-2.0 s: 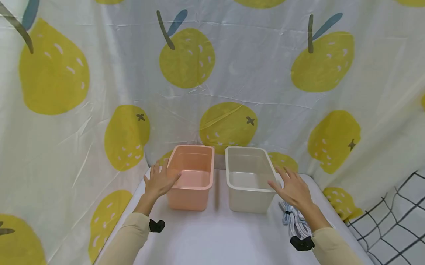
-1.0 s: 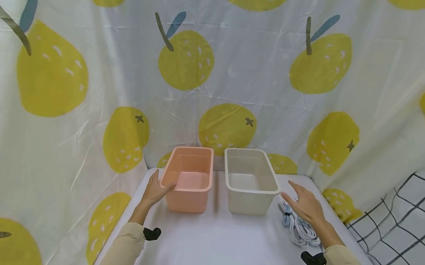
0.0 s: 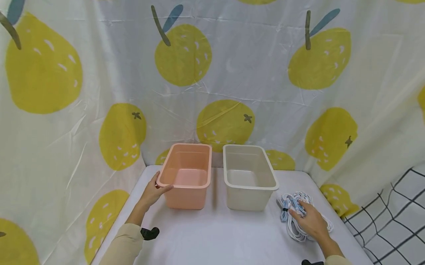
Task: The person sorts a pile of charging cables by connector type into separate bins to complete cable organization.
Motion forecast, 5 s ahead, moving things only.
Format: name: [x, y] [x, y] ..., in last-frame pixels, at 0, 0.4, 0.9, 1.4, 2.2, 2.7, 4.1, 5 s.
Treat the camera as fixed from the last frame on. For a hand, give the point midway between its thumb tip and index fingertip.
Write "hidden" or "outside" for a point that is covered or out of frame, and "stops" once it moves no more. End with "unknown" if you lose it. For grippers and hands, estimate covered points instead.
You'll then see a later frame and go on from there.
small light blue bundled cable: [297, 207] [297, 207] [297, 207] [296, 208] [301, 201] [299, 187] [264, 167] [245, 164]
right hand: [300, 207] [303, 212] [303, 214] [304, 213] [309, 204] [307, 192] [274, 171] [253, 168]

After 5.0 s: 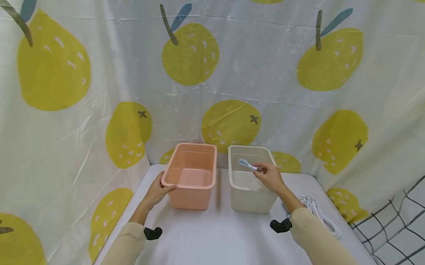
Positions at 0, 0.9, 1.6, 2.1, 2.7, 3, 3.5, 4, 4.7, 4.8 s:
small light blue bundled cable: [250, 166] [227, 160] [210, 151] [200, 173] stops
right hand: [258, 170] [235, 164] [216, 153] [217, 154] [225, 155] [229, 157] [238, 160] [251, 160] [272, 168] [275, 169]

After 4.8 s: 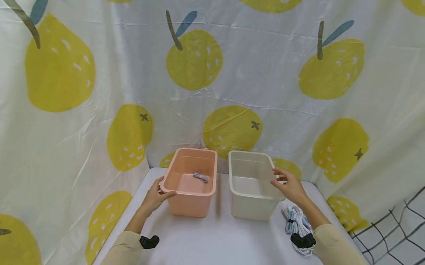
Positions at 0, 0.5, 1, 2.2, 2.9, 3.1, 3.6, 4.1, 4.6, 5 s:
small light blue bundled cable: [308, 221] [308, 221] [308, 221] [309, 224] [310, 225] [312, 223] [313, 207] [306, 191] [293, 181] [285, 177]
right hand: [277, 175] [294, 184] [304, 196] [317, 228] [316, 229] [320, 226] [321, 210] [313, 193] [300, 183] [291, 178]

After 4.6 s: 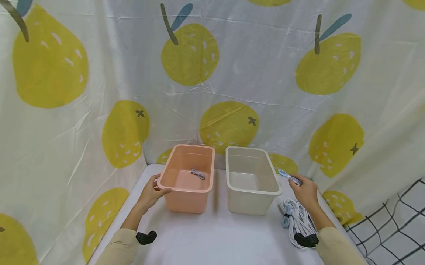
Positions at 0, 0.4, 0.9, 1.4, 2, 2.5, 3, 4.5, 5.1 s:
small light blue bundled cable: [290, 177] [282, 173] [275, 170] [265, 165] [247, 160] [236, 158] [224, 154] [195, 186] [195, 186]
right hand: [296, 178] [288, 173] [281, 170] [270, 165] [252, 161] [240, 159] [228, 156] [214, 155] [220, 157]

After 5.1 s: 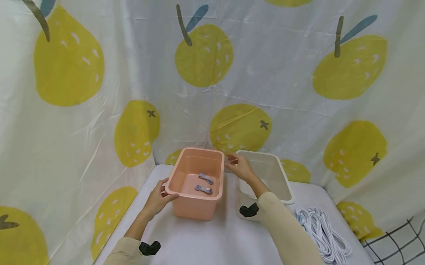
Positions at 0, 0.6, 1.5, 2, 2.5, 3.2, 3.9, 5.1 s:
light blue cable with black strap: [301, 221] [301, 221] [301, 221] [301, 221] [301, 221] [301, 221] [301, 221] [312, 223]
right hand: [231, 160] [251, 162] [274, 170] [292, 176] [306, 189] [313, 206] [312, 223] [316, 225]

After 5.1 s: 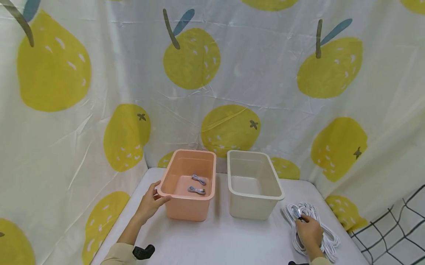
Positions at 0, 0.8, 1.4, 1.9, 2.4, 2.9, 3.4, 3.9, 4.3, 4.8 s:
light blue cable with black strap: [299, 216] [306, 205] [302, 189] [286, 178] [273, 172] [258, 168] [242, 164] [226, 160] [216, 160] [203, 166]
right hand: [306, 219] [312, 206] [308, 190] [291, 179] [277, 172] [263, 169] [246, 166] [230, 162] [219, 161] [210, 155]

